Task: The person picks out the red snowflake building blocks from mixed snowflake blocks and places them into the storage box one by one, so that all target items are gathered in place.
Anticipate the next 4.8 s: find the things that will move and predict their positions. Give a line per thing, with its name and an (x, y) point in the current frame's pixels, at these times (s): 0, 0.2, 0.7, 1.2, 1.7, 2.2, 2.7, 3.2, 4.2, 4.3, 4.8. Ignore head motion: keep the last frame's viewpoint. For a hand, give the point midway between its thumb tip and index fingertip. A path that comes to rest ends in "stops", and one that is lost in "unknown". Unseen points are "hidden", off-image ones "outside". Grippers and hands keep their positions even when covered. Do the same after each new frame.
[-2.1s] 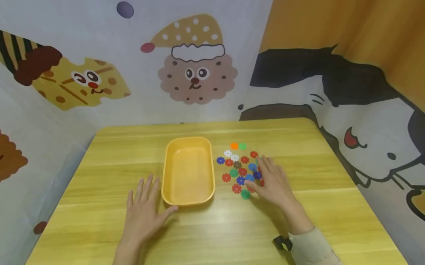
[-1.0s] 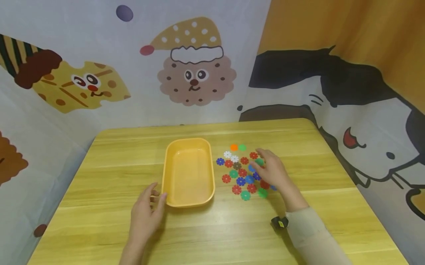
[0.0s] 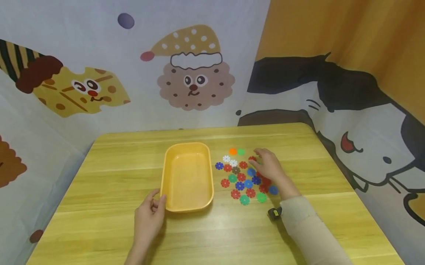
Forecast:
red snowflake block: (252, 159) (252, 159) (252, 159) (252, 159) (253, 159) (254, 157) (253, 156) (243, 157) (221, 155) (219, 155) (209, 155)
right hand: (253, 156) (253, 156) (253, 157) (252, 159) (254, 160) (254, 157) (252, 158) (241, 159) (220, 156) (218, 156) (208, 157)

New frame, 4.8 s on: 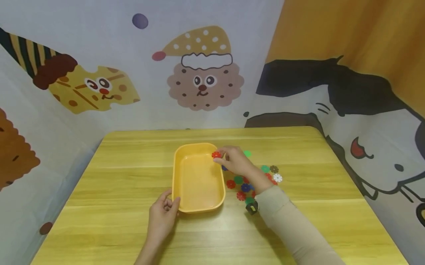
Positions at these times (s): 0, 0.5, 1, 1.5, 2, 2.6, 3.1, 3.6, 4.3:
red snowflake block: (216, 155) (208, 156) (202, 157) (198, 159) (193, 161) stops
right hand: (215, 157) (206, 158) (200, 159) (197, 162) (193, 164) (193, 157) (202, 155) (218, 157) (231, 165)

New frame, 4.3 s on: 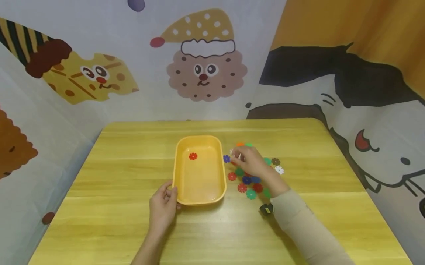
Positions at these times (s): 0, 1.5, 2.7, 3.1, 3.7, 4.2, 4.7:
red snowflake block: (232, 176) (229, 170) (227, 152) (218, 153) (202, 153) (194, 154) (193, 159)
right hand: (232, 159) (227, 173) (226, 153) (217, 153) (200, 155) (191, 157) (192, 164)

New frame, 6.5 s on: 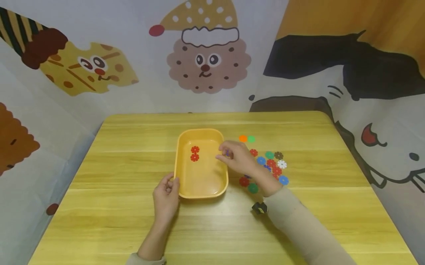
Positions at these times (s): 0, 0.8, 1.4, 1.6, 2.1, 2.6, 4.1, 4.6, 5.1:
red snowflake block: (244, 182) (244, 182) (244, 182) (244, 182) (243, 181) (243, 178) (240, 168) (235, 160) (222, 158)
right hand: (218, 154) (236, 167) (244, 180) (247, 181) (244, 182) (243, 182) (239, 172) (232, 162) (221, 161)

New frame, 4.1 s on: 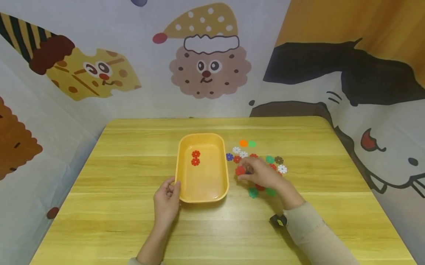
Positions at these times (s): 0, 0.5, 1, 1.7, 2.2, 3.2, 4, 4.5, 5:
red snowflake block: (240, 172) (235, 163) (223, 162) (206, 160) (197, 160) (196, 168) stops
right hand: (239, 175) (233, 166) (221, 164) (205, 163) (195, 164) (194, 172) (191, 166) (196, 159) (210, 153)

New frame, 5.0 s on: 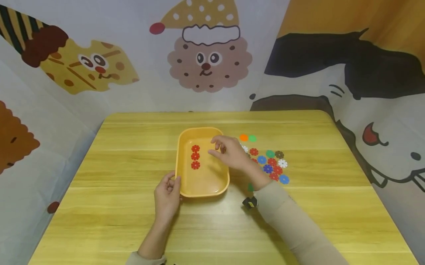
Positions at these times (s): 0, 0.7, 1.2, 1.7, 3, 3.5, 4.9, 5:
red snowflake block: (237, 154) (237, 154) (237, 154) (237, 154) (235, 148) (233, 143) (200, 156) (198, 158)
left hand: (180, 176) (180, 176) (181, 175) (180, 176) (180, 175) (179, 172) (181, 167) (181, 167)
right hand: (210, 148) (228, 146) (236, 155) (238, 157) (233, 150) (230, 144) (198, 160) (196, 162)

